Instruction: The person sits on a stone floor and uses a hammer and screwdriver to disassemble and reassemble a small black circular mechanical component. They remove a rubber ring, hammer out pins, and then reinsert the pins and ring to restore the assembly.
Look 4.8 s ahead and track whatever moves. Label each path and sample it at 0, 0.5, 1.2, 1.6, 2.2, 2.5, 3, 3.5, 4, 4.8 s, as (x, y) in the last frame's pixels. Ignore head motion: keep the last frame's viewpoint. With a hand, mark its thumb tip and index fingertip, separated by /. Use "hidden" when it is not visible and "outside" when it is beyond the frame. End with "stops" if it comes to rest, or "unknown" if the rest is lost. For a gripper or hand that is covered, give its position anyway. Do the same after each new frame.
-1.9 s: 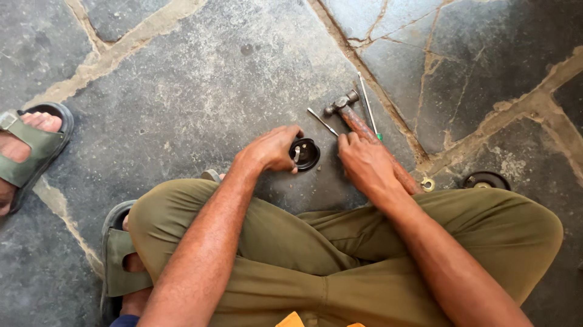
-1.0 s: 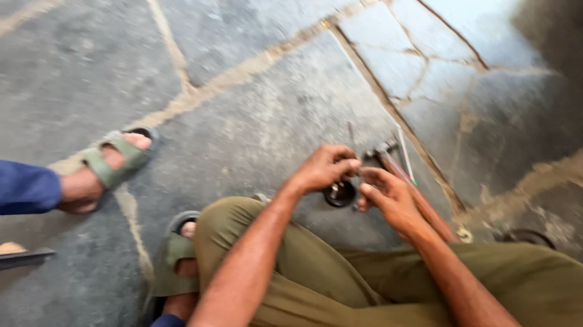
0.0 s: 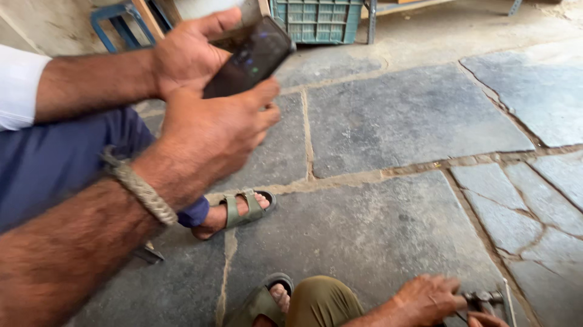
black circular mechanical component: (419, 319) (416, 317) (429, 319) (431, 314) (449, 321) (441, 318) (444, 316) (443, 317) (442, 322) (464, 299)
thin metal rod: (440, 276) (431, 262) (428, 282) (431, 279) (436, 280) (438, 275) (439, 284) (441, 289) (398, 264) hidden
left hand: (452, 316)/(459, 308) (440, 266)/(432, 272) (434, 286)/(430, 283) (437, 282)/(434, 279) (441, 277)/(439, 276) (443, 273)/(441, 272) (449, 289)/(448, 286) (449, 297)/(447, 290) (400, 281)/(394, 277) (470, 317)/(455, 291)
right hand: (465, 307)/(465, 306) outside/(434, 309) outside outside outside/(464, 323) outside outside/(432, 325) outside/(432, 324) outside outside

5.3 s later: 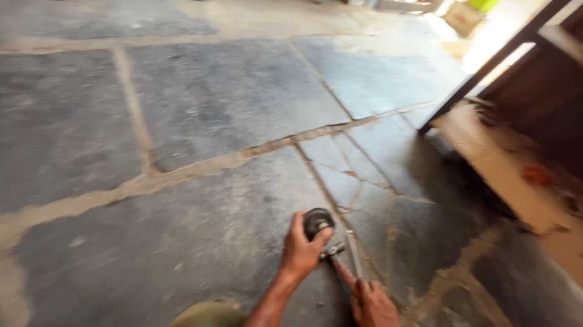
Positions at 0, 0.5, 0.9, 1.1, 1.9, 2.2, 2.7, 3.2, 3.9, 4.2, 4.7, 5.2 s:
black circular mechanical component: (318, 223) hidden hidden hidden hidden (292, 217) (302, 222) (300, 243) (299, 245) (294, 242) (298, 236) (349, 263)
green-handled screwdriver: (358, 269) hidden hidden hidden hidden (332, 268) (332, 270) (331, 283) (334, 280) (321, 292) (334, 280) (363, 278)
left hand: (327, 230)/(312, 217) outside unknown

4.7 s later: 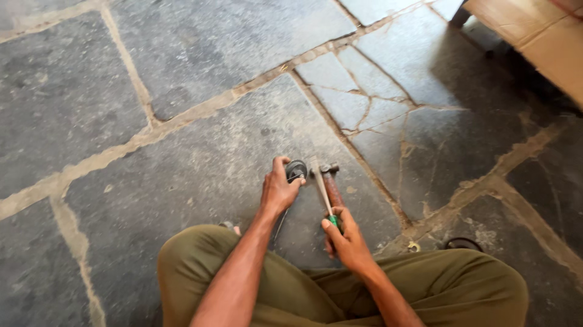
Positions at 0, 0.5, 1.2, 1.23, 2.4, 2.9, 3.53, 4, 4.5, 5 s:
black circular mechanical component: (295, 172) (343, 191) (347, 191) (349, 190) (313, 176) (335, 192) (338, 197) (317, 176) (318, 157) (281, 132)
green-handled screwdriver: (329, 210) (358, 204) (345, 208) (344, 208) (359, 190) (366, 188) (366, 188) (366, 188) (363, 197) (351, 181)
left hand: (302, 182)/(287, 161) (336, 197)/(344, 183) (349, 193)/(357, 178) (348, 192)/(356, 180) (292, 159)/(329, 161) (335, 177)/(344, 174) (338, 183)/(347, 182) (298, 154)/(328, 162) (315, 170)/(324, 146) (290, 145)/(281, 126)
right hand: (325, 220)/(326, 215) (356, 194)/(342, 205) (352, 206)/(334, 212) (350, 207)/(332, 212) (362, 194)/(366, 201) (344, 197)/(343, 189) (343, 203)/(340, 198) (353, 200)/(354, 197) (356, 214)/(370, 205) (347, 199)/(349, 179)

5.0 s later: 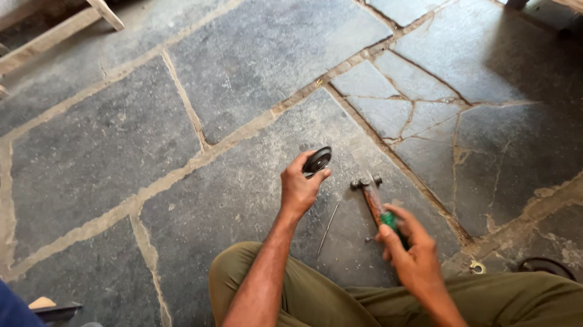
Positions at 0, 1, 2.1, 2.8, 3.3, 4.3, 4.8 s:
black circular mechanical component: (317, 161) (328, 170) (332, 176) (334, 179) (331, 176) (333, 178) (333, 180)
green-handled screwdriver: (385, 213) (366, 224) (372, 237) (367, 228) (370, 241) (364, 223) (365, 227)
left hand: (326, 173)/(317, 155) (337, 181)/(331, 167) (341, 185)/(334, 170) (342, 188)/(338, 173) (340, 186)/(334, 171) stops
right hand: (384, 228)/(388, 207) (372, 246)/(369, 219) (377, 244)/(366, 225) (372, 248)/(368, 221) (378, 240)/(363, 225) (373, 246)/(372, 220) (374, 249)/(373, 225)

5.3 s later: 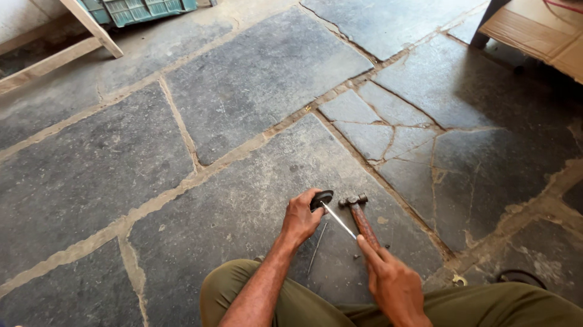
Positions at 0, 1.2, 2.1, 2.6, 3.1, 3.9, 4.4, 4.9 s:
black circular mechanical component: (321, 200) (314, 196) (312, 195) (311, 196) (329, 194) (361, 228) (351, 230) (351, 239)
green-handled screwdriver: (354, 237) (368, 220) (367, 222) (367, 226) (402, 214) (373, 216) stops
left hand: (324, 206)/(323, 191) (323, 202)/(312, 191) (319, 200)/(311, 191) (318, 201)/(309, 191) (334, 204)/(332, 194) (367, 249)/(365, 205) (348, 215)/(362, 212) (351, 219)/(363, 219)
right hand: (364, 262)/(363, 237) (396, 236)/(402, 217) (394, 235)/(397, 219) (390, 242)/(395, 224) (410, 233)/(418, 225) (370, 235)/(368, 218) (355, 241)/(357, 231) (355, 246)/(361, 235)

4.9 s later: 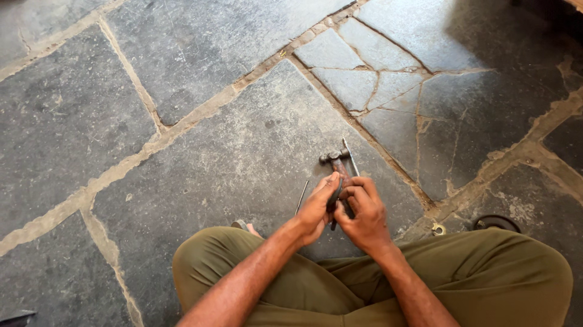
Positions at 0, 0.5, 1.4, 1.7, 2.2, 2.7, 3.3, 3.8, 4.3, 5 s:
black circular mechanical component: (334, 197) (342, 185) (345, 188) (343, 191) (346, 190) (339, 184) (342, 190) (347, 188) (327, 172) (302, 148)
green-handled screwdriver: (357, 173) (357, 173) (357, 173) (357, 173) (357, 173) (357, 173) (357, 173) (357, 173) (362, 177) (364, 160)
left hand: (333, 177)/(346, 176) (340, 169)/(341, 176) (340, 167)/(351, 180) (339, 168)/(349, 183) (341, 167)/(350, 182) (332, 164)/(348, 176) (339, 169)/(349, 182) (342, 165)/(349, 183) (318, 153)/(330, 161) (283, 132)/(306, 127)
right hand: (339, 205)/(345, 193) (351, 193)/(353, 185) (357, 195)/(355, 187) (353, 196)/(355, 189) (356, 195)/(356, 189) (358, 193)/(355, 185) (352, 198)/(353, 191) (356, 196)/(356, 188) (364, 201)/(374, 182) (361, 166)/(347, 141)

